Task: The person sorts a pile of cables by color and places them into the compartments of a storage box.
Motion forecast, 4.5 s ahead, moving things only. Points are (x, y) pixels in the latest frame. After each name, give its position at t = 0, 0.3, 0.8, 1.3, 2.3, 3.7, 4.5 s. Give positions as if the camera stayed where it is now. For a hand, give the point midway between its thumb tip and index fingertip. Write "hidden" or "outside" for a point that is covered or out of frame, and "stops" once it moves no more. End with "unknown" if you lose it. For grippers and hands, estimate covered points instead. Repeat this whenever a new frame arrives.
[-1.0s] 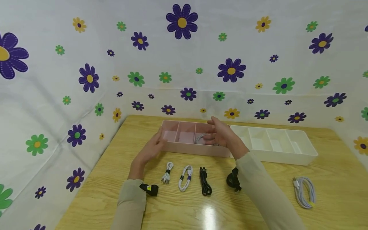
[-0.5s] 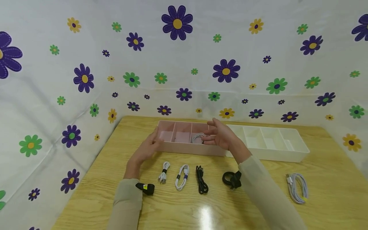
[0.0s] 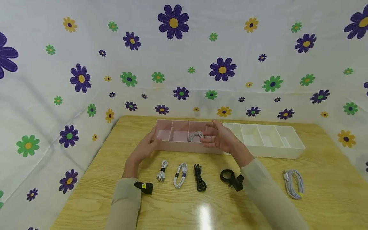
right hand: (202, 121) (204, 122) (204, 127) (202, 132) (192, 144) (178, 156) (179, 161)

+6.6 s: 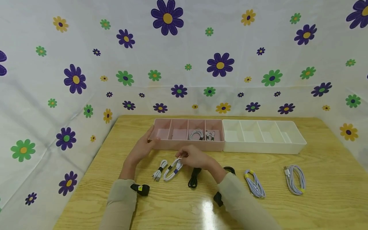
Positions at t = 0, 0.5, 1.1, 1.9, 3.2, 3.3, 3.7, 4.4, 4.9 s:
white coiled cable with black and purple ties: (173, 169) (176, 162) (178, 153) (182, 142) (180, 129) (180, 129) (180, 128) (177, 129) (176, 131)
right hand: (173, 156) (170, 149) (175, 140) (179, 134) (182, 118) (185, 117) (183, 113) (178, 113) (174, 116)

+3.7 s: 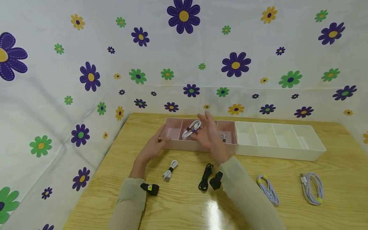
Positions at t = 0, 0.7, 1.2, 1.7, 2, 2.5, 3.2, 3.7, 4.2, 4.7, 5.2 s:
white coiled cable with black and purple ties: (191, 128) (189, 129) (187, 131) (185, 131) (187, 132) stops
right hand: (195, 113) (190, 112) (185, 115) (182, 119) stops

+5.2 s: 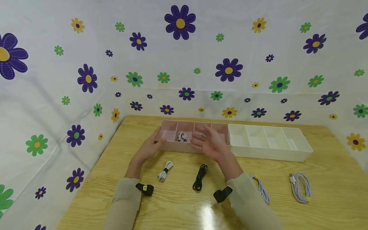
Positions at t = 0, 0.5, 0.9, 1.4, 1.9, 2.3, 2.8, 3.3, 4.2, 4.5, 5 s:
small white cable bundle with black tie: (165, 171) (165, 171) (165, 171) (165, 171) (165, 171) (165, 170) (163, 170) (166, 170) (171, 168) (173, 167) (179, 158)
right hand: (193, 126) (190, 131) (179, 140) (168, 152) (159, 162) (158, 163) (157, 165) (159, 165) (166, 161) (165, 163) (174, 152)

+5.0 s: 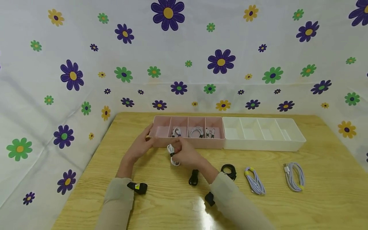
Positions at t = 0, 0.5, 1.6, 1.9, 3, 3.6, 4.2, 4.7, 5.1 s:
small white cable bundle with black tie: (173, 155) (177, 141) (170, 120) (167, 119) (160, 123) (158, 126) (158, 128) (159, 133) (159, 133)
right hand: (167, 148) (171, 134) (171, 108) (168, 106) (160, 112) (157, 114) (154, 115) stops

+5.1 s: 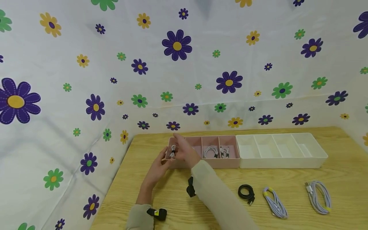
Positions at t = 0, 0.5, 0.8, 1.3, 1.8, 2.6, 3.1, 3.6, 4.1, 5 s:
right hand: (168, 136) (170, 135) (174, 136) (180, 135) (187, 137) (207, 143) (223, 149) (239, 144) (250, 139) (259, 143)

